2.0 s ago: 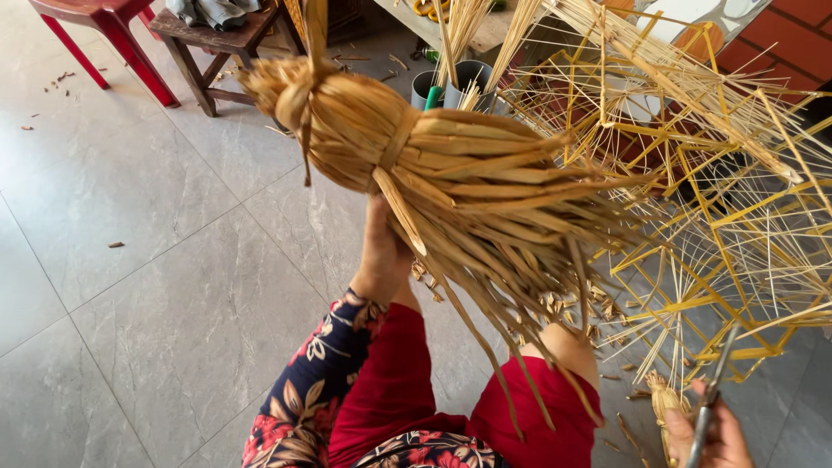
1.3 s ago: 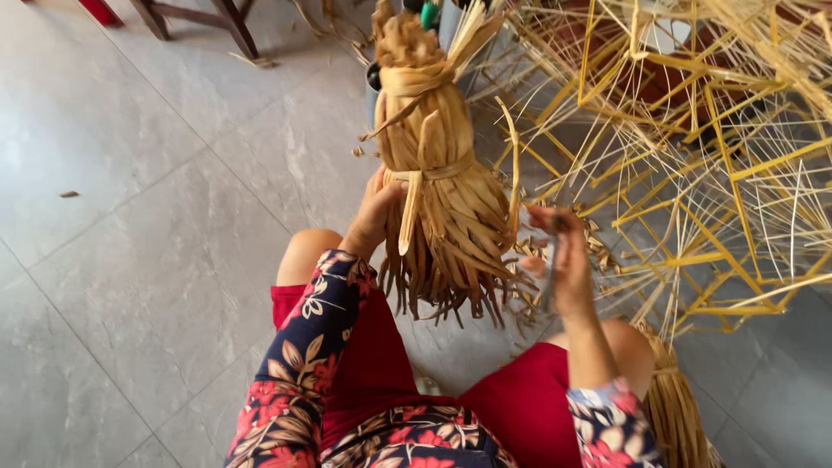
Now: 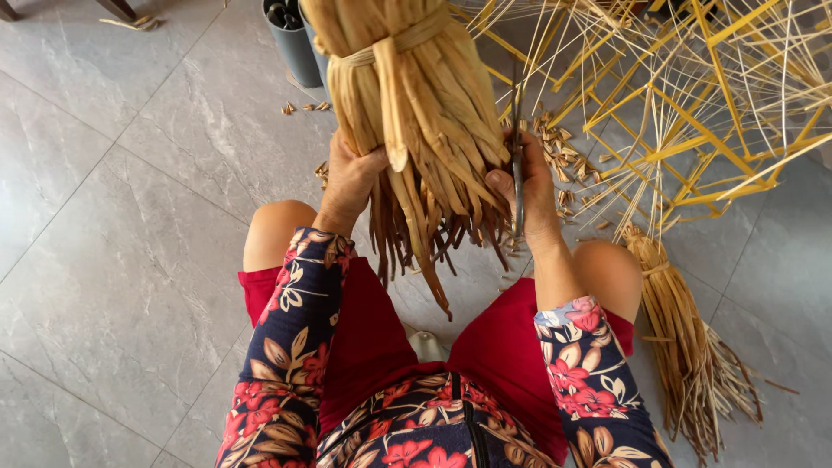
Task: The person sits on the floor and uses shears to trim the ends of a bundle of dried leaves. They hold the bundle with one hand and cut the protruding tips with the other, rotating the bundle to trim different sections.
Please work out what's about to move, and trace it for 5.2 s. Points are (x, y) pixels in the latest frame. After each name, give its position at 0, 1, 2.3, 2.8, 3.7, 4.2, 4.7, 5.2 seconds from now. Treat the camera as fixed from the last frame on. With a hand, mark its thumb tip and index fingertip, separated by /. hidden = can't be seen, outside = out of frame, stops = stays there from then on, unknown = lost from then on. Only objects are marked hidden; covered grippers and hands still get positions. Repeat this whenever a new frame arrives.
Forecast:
large tied bundle of dried leaves: (413, 85) (407, 89) (685, 250) (610, 227) (686, 254) (616, 253) (611, 278) (618, 299)
slimmer tied bundle of dried leaves: (679, 331) (679, 331) (679, 331) (679, 331) (776, 352) outside outside hidden
metal shears: (517, 156) (505, 172) outside (760, 334) (772, 382) (780, 410) (788, 375) (811, 412)
left hand: (405, 143)/(402, 115) (398, 169)/(382, 109) (622, 326)/(638, 275) (577, 314)/(586, 265) (621, 323)/(642, 260) (576, 328)/(601, 277) (559, 353)/(587, 282) (568, 354)/(609, 318)
right hand: (484, 169)/(498, 125) (450, 198)/(500, 138) (812, 433)/outside (741, 297)/(776, 309) (617, 290)/(652, 284) (785, 395)/(760, 377) (745, 402)/(753, 353) outside/(786, 341)

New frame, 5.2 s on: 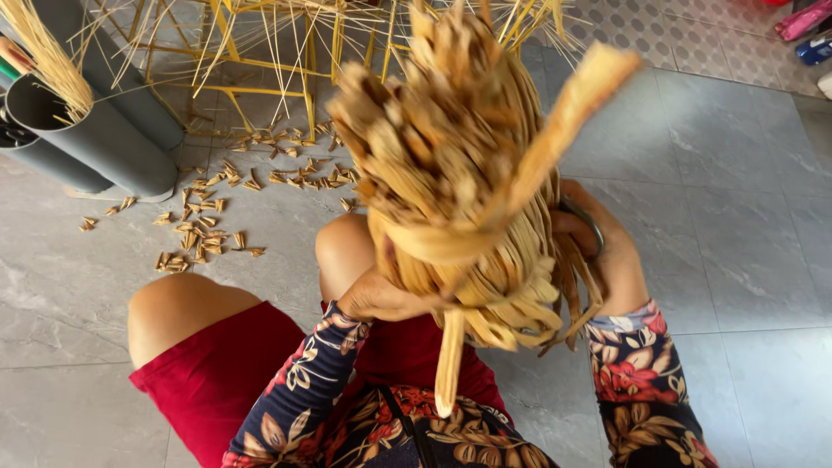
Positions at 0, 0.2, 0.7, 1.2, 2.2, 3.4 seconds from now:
large tied bundle of dried leaves: (449, 221) (389, 192) (135, 214) outside outside (277, 116)
slimmer tied bundle of dried leaves: (507, 110) (484, 159) (314, 88) (123, 126) outside (362, 44)
metal shears: (578, 221) (525, 168) (676, 101) (543, 60) (335, 242) (585, 139)
left hand: (435, 279)/(456, 238) (387, 240)/(414, 219) (179, 329)/(195, 270) outside outside (192, 164)/(223, 135)
right hand: (575, 198)/(548, 188) (523, 199)/(512, 168) (635, 111)/(639, 95) (511, 103)/(501, 70) (307, 258)/(319, 230) (557, 128)/(565, 120)

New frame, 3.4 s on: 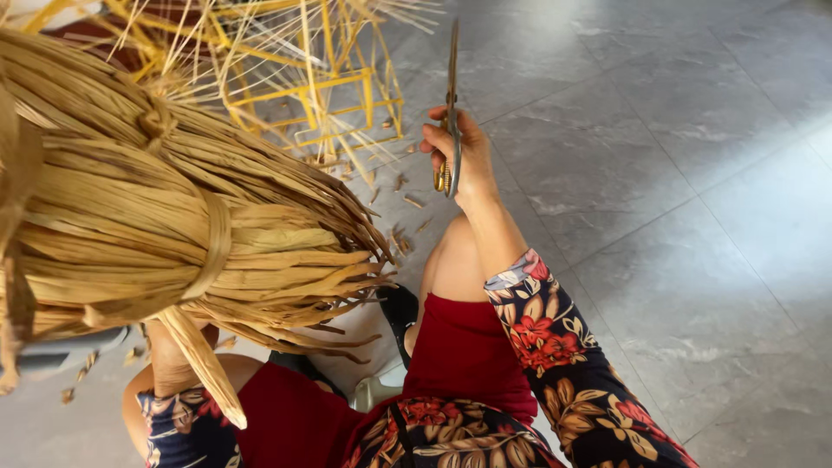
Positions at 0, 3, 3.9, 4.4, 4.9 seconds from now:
large tied bundle of dried leaves: (162, 247) hidden outside stops
metal shears: (451, 114) (527, 102) (482, 88) (362, 127) (295, 192)
right hand: (420, 118)/(426, 105) (522, 96)/(512, 97) (472, 78)/(463, 83) (352, 154)/(347, 129) (310, 210)/(297, 186)

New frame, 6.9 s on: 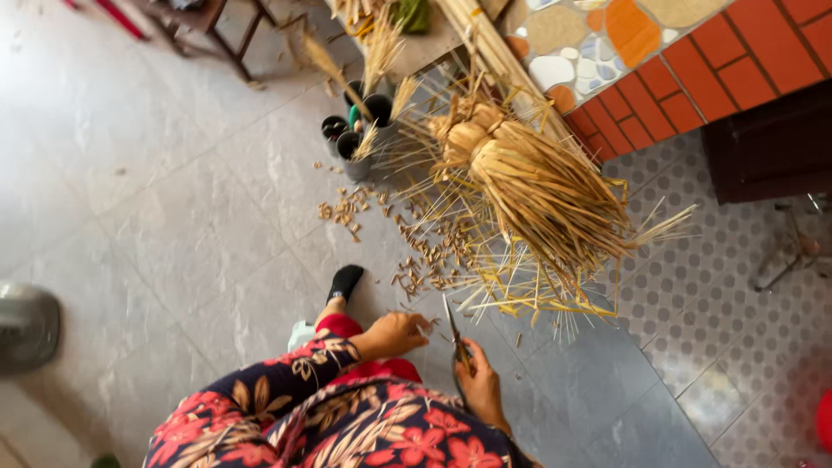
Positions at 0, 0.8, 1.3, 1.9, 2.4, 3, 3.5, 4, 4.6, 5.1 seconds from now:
metal shears: (458, 341) (436, 308) (394, 272) (332, 279) (177, 295) (13, 321) outside outside outside outside
left hand: (431, 341)/(430, 326) (413, 358)/(421, 334) (353, 325)/(357, 300) (304, 366)/(299, 350) (179, 399)/(173, 386) (62, 455)/(63, 446) outside outside outside outside
right hand: (451, 354)/(462, 325) (434, 324)/(432, 288) (396, 287)/(391, 257) (342, 290)/(323, 267) (193, 300)/(166, 285) (31, 323)/outside outside outside outside outside

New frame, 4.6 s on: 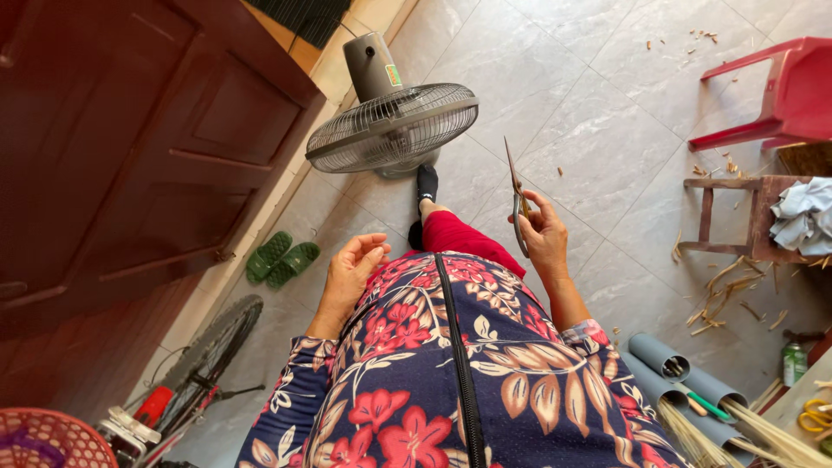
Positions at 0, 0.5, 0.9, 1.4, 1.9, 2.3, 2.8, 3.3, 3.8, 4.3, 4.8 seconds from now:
metal shears: (517, 195) (503, 189) (502, 180) (561, 234) (599, 275) (661, 355) (678, 466) (753, 467) outside outside outside
left hand: (385, 243)/(388, 231) (372, 240)/(375, 228) (366, 228)/(371, 216) (431, 205)/(438, 195) (489, 233)/(496, 226) (568, 282)/(570, 275) (663, 373)/(661, 371) (825, 421)/(811, 420) outside outside outside
right hand: (514, 207)/(521, 179) (499, 201)/(506, 173) (497, 190)/(505, 162) (550, 235)/(570, 211) (592, 272)/(616, 255) (654, 351)/(679, 341) (674, 454)/(696, 465) (745, 458)/outside outside outside outside

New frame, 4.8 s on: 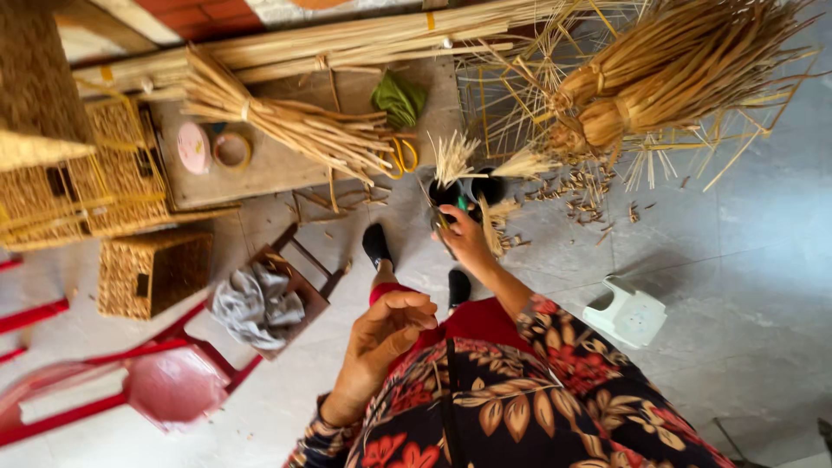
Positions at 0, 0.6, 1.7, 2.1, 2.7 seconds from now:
metal shears: (438, 214) (418, 126) hidden hidden hidden
left hand: (419, 335)/(427, 304) (366, 278)/(372, 263) (398, 310)/(405, 289) (436, 401)/(444, 379) (426, 460)/(431, 430)
right hand: (424, 215)/(425, 189) (405, 125)/(419, 94) (401, 236)/(403, 219) (496, 338)/(497, 320) (500, 409)/(501, 392)

